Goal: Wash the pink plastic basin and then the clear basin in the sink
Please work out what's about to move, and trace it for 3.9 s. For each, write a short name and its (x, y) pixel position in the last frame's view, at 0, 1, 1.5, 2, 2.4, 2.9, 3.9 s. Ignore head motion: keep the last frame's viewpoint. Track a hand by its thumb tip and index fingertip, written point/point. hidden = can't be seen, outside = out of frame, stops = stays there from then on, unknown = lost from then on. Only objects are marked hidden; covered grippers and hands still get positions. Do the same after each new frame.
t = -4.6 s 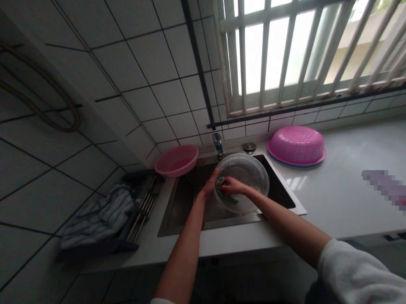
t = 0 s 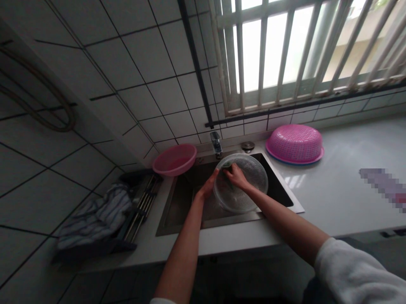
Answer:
clear plastic basin: (241, 183) (240, 185) (241, 184) (240, 174) (243, 183) stops
green scouring pad: (228, 168) (218, 180) (219, 179) (221, 173) (226, 168) (218, 183) (223, 177)
right hand: (225, 171)/(226, 169) (215, 183)/(217, 184) (216, 180)/(219, 182) (218, 176)/(220, 179) (223, 167)/(223, 169) (218, 187)/(219, 188) (222, 178)/(224, 179)

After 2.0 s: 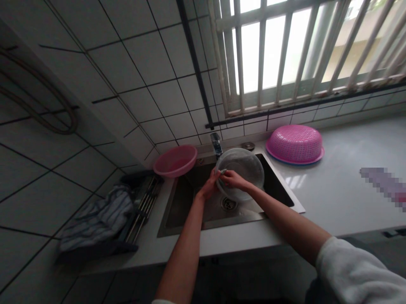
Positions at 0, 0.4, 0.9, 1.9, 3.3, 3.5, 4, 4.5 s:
clear plastic basin: (240, 175) (243, 184) (241, 185) (243, 185) (241, 186) (243, 185) (240, 186) (239, 185)
green scouring pad: (221, 174) (227, 169) (218, 184) (223, 177) (217, 184) (229, 169) (219, 181) (222, 187)
right hand: (219, 177)/(220, 179) (224, 168)/(223, 170) (218, 188)/(220, 189) (222, 179)/(224, 180) (216, 185)/(218, 186) (227, 165)/(227, 167) (219, 182)/(218, 182) (221, 192)/(219, 190)

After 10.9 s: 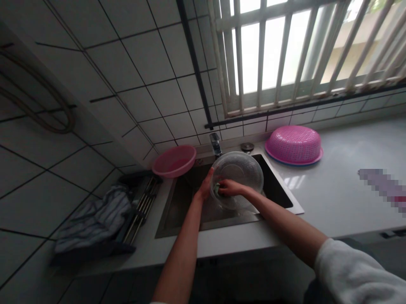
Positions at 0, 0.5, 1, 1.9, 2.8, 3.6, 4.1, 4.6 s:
green scouring pad: (217, 188) (221, 176) (227, 171) (218, 190) (226, 173) (222, 175) (224, 173) (222, 176)
right hand: (219, 192)/(220, 194) (219, 177)/(220, 179) (228, 164)/(228, 167) (221, 195)/(219, 194) (225, 174)/(224, 172) (222, 174)/(222, 175) (226, 170)/(225, 171) (224, 173)/(223, 174)

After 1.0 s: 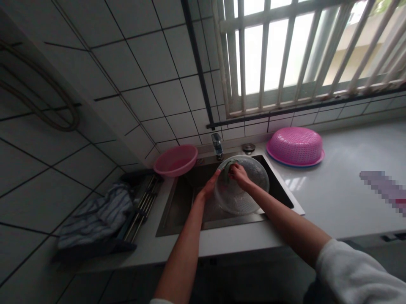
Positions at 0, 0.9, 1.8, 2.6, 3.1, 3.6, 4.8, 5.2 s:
green scouring pad: (228, 171) (218, 190) (227, 173) (223, 175) (225, 173) (223, 176) (232, 167) (226, 174)
right hand: (229, 164)/(228, 168) (221, 195)/(219, 194) (225, 174)/(225, 172) (223, 174)/(223, 175) (227, 170)/(226, 171) (224, 173)/(223, 175) (229, 169)/(227, 167) (223, 177)/(222, 175)

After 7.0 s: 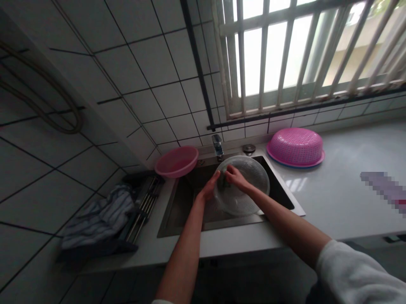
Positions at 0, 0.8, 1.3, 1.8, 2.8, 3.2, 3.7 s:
green scouring pad: (225, 177) (226, 173) (228, 173) (222, 190) (221, 196) (225, 177) (223, 178)
left hand: (221, 171)/(227, 174) (221, 172)/(227, 173) (222, 172)/(227, 172) (221, 171)/(225, 171) (213, 168)/(221, 169) (218, 169)/(229, 175) (219, 170)/(228, 172)
right hand: (222, 173)/(225, 173) (225, 172)/(226, 173) (223, 176)/(225, 175) (219, 192)/(223, 191) (218, 199)/(224, 200) (221, 169)/(223, 174) (222, 174)/(223, 175)

